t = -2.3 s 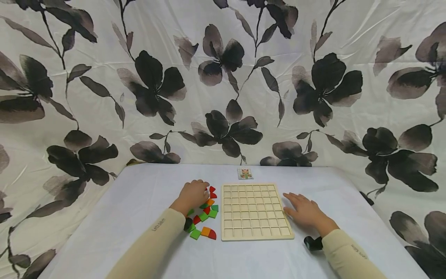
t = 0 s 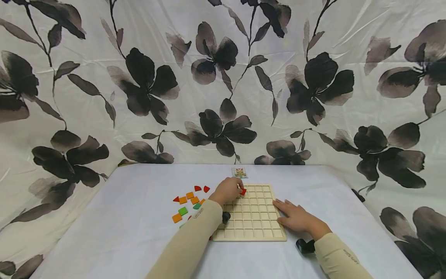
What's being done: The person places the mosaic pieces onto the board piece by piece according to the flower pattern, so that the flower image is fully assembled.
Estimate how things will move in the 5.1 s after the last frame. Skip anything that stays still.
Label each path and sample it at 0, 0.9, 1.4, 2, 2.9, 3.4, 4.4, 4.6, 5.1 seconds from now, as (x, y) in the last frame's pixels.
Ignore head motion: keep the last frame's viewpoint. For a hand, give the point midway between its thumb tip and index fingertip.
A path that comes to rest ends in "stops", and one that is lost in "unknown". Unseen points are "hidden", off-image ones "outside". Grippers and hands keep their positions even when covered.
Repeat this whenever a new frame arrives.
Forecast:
red quarter-circle tile: (243, 191) (254, 194) stops
red quarter-circle tile: (206, 189) (206, 189) (206, 189) (208, 188) (227, 189) (237, 195) stops
left hand: (236, 189) (247, 194) (235, 186) (200, 190) (221, 186) (231, 191) (188, 187) (176, 196) (172, 199)

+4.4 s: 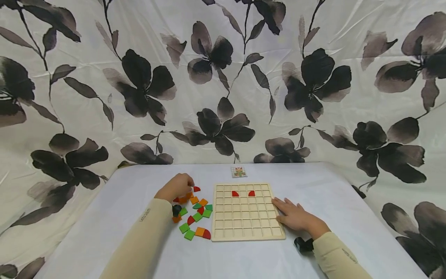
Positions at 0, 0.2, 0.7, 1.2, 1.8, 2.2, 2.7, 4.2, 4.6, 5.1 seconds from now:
red triangle tile: (176, 200) (176, 199) (175, 198) (173, 198) (229, 189) (243, 191) hidden (241, 192) stops
orange square tile: (189, 196) (189, 196) (189, 196) (189, 196) (189, 196) (189, 196) (189, 196) hidden (189, 194) (209, 190)
left hand: (187, 187) (176, 196) (172, 199) (168, 199) (223, 190) (236, 194) (238, 192) (186, 195) (184, 195) (205, 191)

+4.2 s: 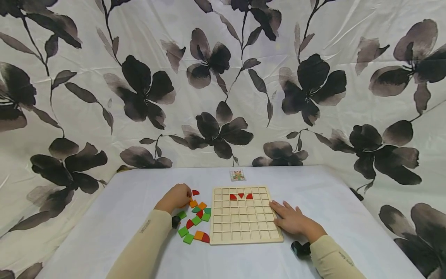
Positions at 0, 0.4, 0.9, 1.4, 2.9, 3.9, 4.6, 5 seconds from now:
orange square tile: hidden (188, 198) (208, 194) (234, 201) (241, 204) stops
orange square tile: (182, 204) (182, 204) (182, 204) (182, 204) hidden (210, 199) (233, 203) (233, 203)
left hand: (185, 198) (183, 199) (204, 195) (228, 201) (186, 197) (205, 199) (226, 201) (228, 205)

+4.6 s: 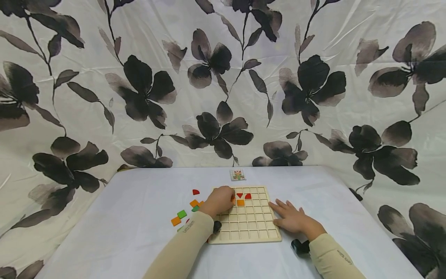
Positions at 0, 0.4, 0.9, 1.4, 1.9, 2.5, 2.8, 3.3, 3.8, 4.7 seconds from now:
orange square tile: (194, 203) (194, 203) (194, 203) (195, 203) (189, 202) (209, 195) (225, 195) (247, 200) stops
left hand: (226, 201) (228, 204) (207, 192) (191, 202) (184, 202) (205, 196) (221, 195) (239, 200) (243, 201) (216, 194)

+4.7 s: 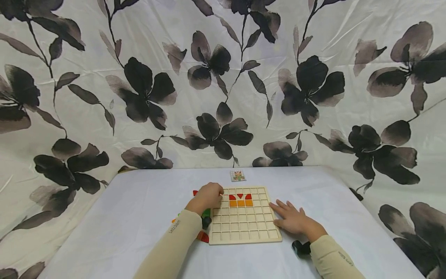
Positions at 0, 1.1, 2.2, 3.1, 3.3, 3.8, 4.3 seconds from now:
left hand: (217, 195) (192, 204) (237, 208) (233, 212) (225, 204) (199, 203) (202, 208)

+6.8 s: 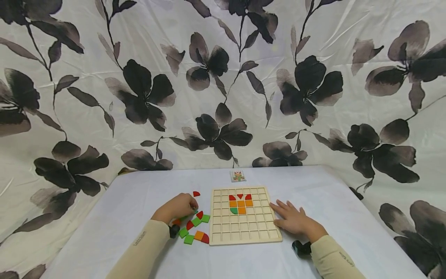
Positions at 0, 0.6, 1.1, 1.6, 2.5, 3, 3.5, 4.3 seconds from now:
teal quarter-circle tile: (194, 210) (198, 205) (239, 208) (251, 209) stops
left hand: (190, 209) (196, 205) (235, 202) (246, 204) (245, 207) stops

